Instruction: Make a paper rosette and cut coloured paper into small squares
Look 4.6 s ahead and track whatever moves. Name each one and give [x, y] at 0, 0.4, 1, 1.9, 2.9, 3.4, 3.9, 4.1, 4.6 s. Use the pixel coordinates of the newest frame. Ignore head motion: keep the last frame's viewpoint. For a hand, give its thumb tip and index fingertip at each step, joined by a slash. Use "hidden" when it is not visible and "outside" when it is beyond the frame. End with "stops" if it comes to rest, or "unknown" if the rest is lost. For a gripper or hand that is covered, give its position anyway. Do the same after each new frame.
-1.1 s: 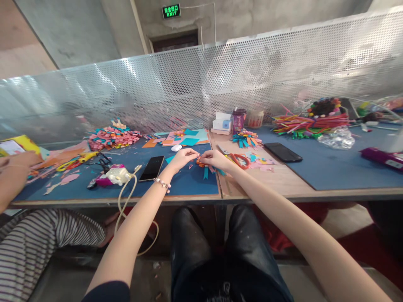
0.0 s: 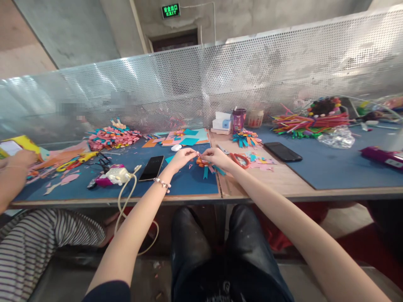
small pink paper loop: [199, 154] [199, 154] [199, 154] [199, 154] [199, 154] [199, 154] [198, 149] [198, 143] [205, 146]
left hand: [198, 153]/[199, 156] [198, 154]/[198, 156] [198, 154]/[198, 156] [198, 153]/[198, 156] [198, 154]/[198, 156] [198, 154]/[198, 156] [199, 150]/[198, 153] [200, 147]/[199, 149] [204, 145]/[203, 148]
right hand: [201, 157]/[202, 159] [200, 157]/[202, 160] [200, 157]/[202, 160] [201, 158]/[201, 159] [200, 157]/[202, 160] [200, 158]/[202, 160] [200, 148]/[201, 151] [201, 145]/[201, 149] [208, 146]/[208, 150]

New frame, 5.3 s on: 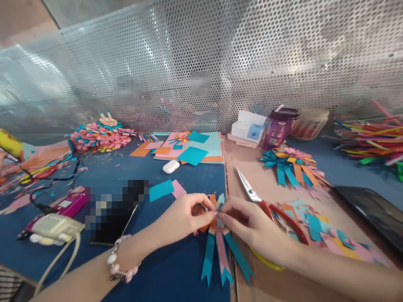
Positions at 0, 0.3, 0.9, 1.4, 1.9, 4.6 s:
small pink paper loop: [216, 214] [217, 212] [221, 212] [221, 206] [219, 213] hidden
yellow hot glue gun: [10, 143] [10, 143] [10, 143] [10, 143] [10, 143] [107, 138]
left hand: [219, 213]/[215, 217] [217, 215]/[213, 218] [223, 217]/[222, 220] [219, 210]/[216, 215] [216, 214]/[217, 219] [26, 83]/[20, 78]
right hand: [220, 214]/[222, 223] [220, 212]/[220, 220] [223, 209]/[220, 216] [224, 202]/[217, 211] [221, 209]/[219, 218] [206, 213]/[197, 213]

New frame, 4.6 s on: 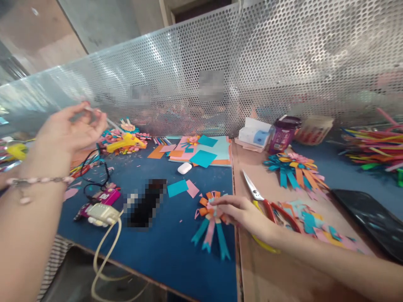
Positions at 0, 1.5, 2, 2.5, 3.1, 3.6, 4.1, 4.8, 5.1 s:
small pink paper loop: hidden hidden [184, 167] [188, 177] [188, 179] [188, 179] [188, 179] [188, 179] [187, 176]
yellow hot glue gun: [126, 141] hidden [218, 190] [217, 202] stops
left hand: [91, 109]/[88, 106] [274, 244]/[270, 238] [184, 166]/[181, 169] [186, 176]/[183, 180] [187, 179]/[181, 183] [186, 180]/[181, 183] [185, 179]/[181, 183] [187, 179]/[182, 184] [185, 175]/[181, 180]

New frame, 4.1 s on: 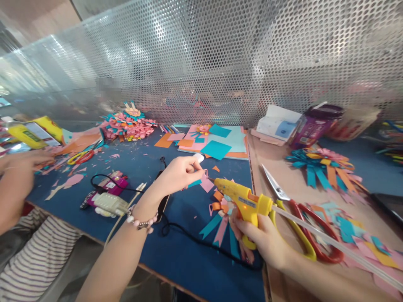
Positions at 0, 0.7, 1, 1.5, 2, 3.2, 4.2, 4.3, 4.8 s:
orange, teal and pink paper rosette: [224, 211] [224, 211] [224, 211] [224, 211] [224, 211] [224, 211] [243, 237] [242, 239] [242, 249]
small pink paper loop: [206, 173] [207, 173] [205, 170] [204, 168] [203, 164] hidden [247, 205] [248, 206] [251, 213]
yellow hot glue gun: [246, 202] [248, 202] [244, 199] [241, 196] [244, 195] hidden [144, 153] stops
left hand: [203, 173]/[197, 177] [205, 173]/[199, 178] [204, 168]/[198, 174] [202, 167]/[198, 172] [201, 163]/[197, 168] [143, 132]/[143, 142] [241, 201]/[239, 204] [241, 202]/[240, 204] [245, 207]/[242, 210]
right hand: [231, 216]/[240, 229] [232, 219]/[238, 231] [231, 219]/[232, 222] [230, 215]/[234, 228] [232, 215]/[239, 228] unknown

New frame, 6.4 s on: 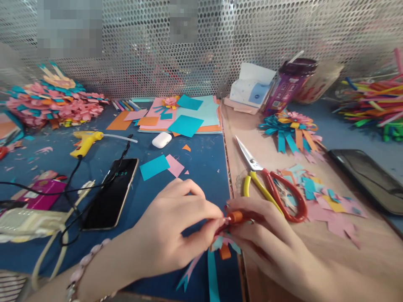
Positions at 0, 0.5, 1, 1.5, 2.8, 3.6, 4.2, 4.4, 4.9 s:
orange, teal and pink paper rosette: [225, 235] [230, 234] [229, 233] [227, 232] [228, 235] [230, 237] [232, 237] stops
left hand: [213, 220]/[222, 225] [215, 221]/[223, 226] [216, 221]/[221, 224] [214, 220]/[222, 224] [217, 225]/[225, 226] [217, 228]/[224, 229] [218, 222]/[226, 224] stops
right hand: [240, 232]/[234, 238] [239, 232]/[237, 241] [238, 232]/[232, 232] [238, 233]/[231, 225] [240, 231]/[233, 235] stops

